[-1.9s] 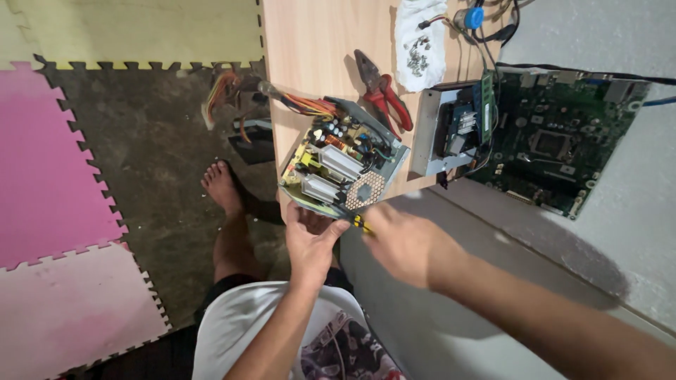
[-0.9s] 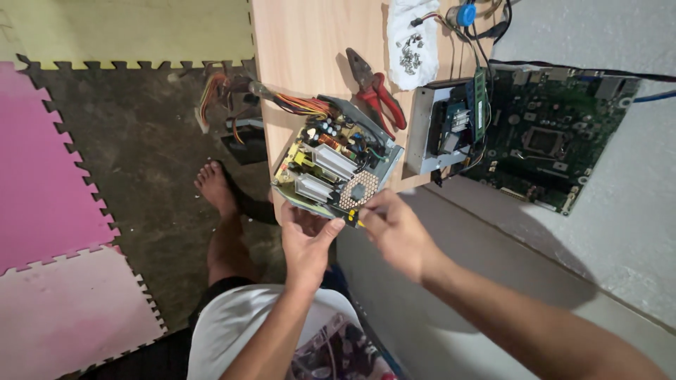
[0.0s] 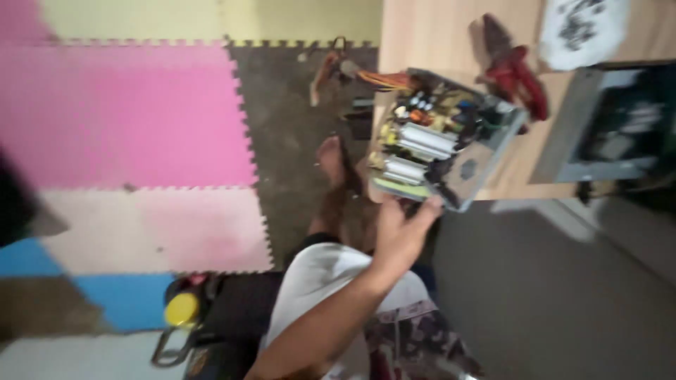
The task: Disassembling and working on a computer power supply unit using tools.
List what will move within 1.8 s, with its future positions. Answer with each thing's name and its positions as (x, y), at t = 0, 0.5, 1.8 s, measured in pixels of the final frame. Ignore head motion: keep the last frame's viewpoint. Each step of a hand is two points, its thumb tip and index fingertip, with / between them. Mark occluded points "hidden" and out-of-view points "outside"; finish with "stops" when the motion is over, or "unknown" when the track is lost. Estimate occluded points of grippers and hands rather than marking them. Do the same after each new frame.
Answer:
open power supply unit: (441, 142) (447, 155) (465, 128)
left hand: (428, 206)/(412, 184) (430, 238)/(432, 236) (412, 131)/(406, 118)

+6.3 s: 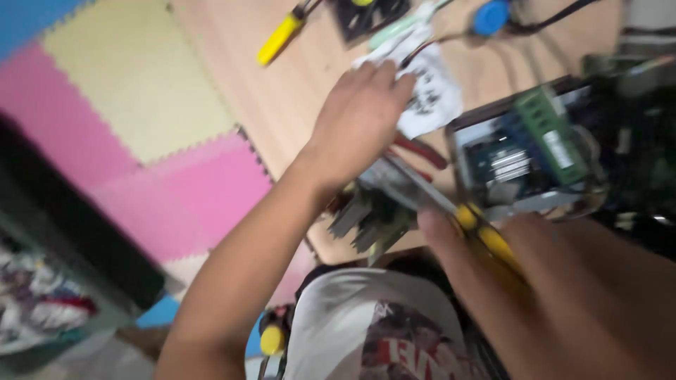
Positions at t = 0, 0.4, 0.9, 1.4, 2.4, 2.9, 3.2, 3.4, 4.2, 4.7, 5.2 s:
yellow and black screwdriver: (475, 227) (489, 183) (501, 172) (503, 174) (492, 182) (498, 197) (492, 237) (428, 302) (414, 297) (405, 308) (393, 262)
small metal screw: hidden hidden hidden hidden hidden hidden hidden hidden (368, 258) (388, 210) hidden
left hand: (389, 111)/(408, 83) (395, 110)/(406, 94) (403, 101)/(421, 77) (440, 98)/(447, 84) (442, 117)/(447, 111) (454, 97)/(450, 85) (378, 164)/(373, 155) (335, 231)/(342, 227) (358, 250)/(361, 246) (376, 210)/(377, 206) (374, 203)/(382, 173)
right hand: (531, 271)/(494, 198) (484, 231)/(468, 168) (490, 220)/(476, 154) (490, 224)/(479, 155) (482, 225)/(470, 164) (493, 235)/(480, 179) (490, 261)/(510, 226) (436, 314)/(442, 291) (423, 316)/(419, 292) (412, 314)/(416, 322) (399, 272)/(396, 276)

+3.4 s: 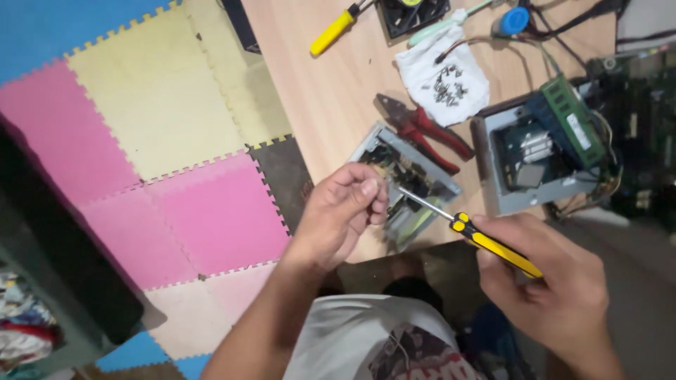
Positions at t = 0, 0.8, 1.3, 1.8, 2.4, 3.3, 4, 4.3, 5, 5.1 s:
open power supply unit: (407, 188) (407, 188) (407, 188) (407, 188) (407, 188) (407, 188) (402, 188) (394, 239) (404, 215) (408, 214)
yellow and black screwdriver: (470, 230) (438, 265) (442, 249) (426, 212) (415, 193) (409, 177) (406, 180) (404, 189) (397, 169) (399, 171)
small metal screw: hidden (389, 232) (410, 182) hidden hidden hidden hidden hidden hidden hidden
left hand: (370, 182)/(375, 181) (379, 224)/(381, 221) (399, 181)/(398, 180) (395, 179)/(399, 155) (397, 185)/(404, 147) (389, 179)/(406, 147) (399, 181)/(406, 153) (361, 233)/(358, 215) (356, 192)/(360, 176) (360, 192)/(361, 176)
right hand: (477, 245)/(486, 213) (448, 282)/(442, 262) (447, 261)/(456, 257) (429, 226)/(431, 222) (421, 216)/(418, 204) (413, 199)/(410, 184) (424, 187)/(416, 182) (427, 196)/(418, 193) (412, 175)/(422, 170) (415, 172)/(424, 169)

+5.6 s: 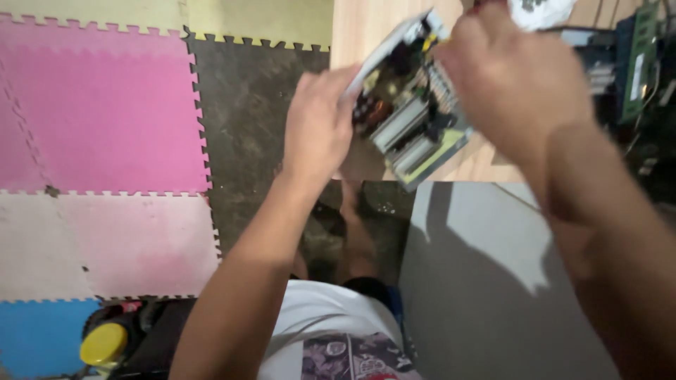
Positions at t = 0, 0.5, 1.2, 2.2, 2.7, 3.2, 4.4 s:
open power supply unit: (409, 106) (381, 123) (391, 130) (402, 108) (410, 123) (411, 126) (404, 133)
yellow and black screwdriver: (430, 43) (381, 47) (412, 46) (418, 28) (435, 24) (436, 30) (434, 39)
left hand: (353, 90)/(358, 67) (326, 105)/(320, 89) (347, 123)/(319, 69) (354, 105)/(346, 71) (375, 95)/(365, 72) (373, 104)/(365, 77) (371, 105)/(363, 77)
right hand: (448, 52)/(475, 44) (395, 53)/(397, 26) (421, 35)/(422, 20) (428, 27)/(431, 10) (444, 29)/(444, 15) (440, 19)/(441, 15) (447, 30)/(442, 25)

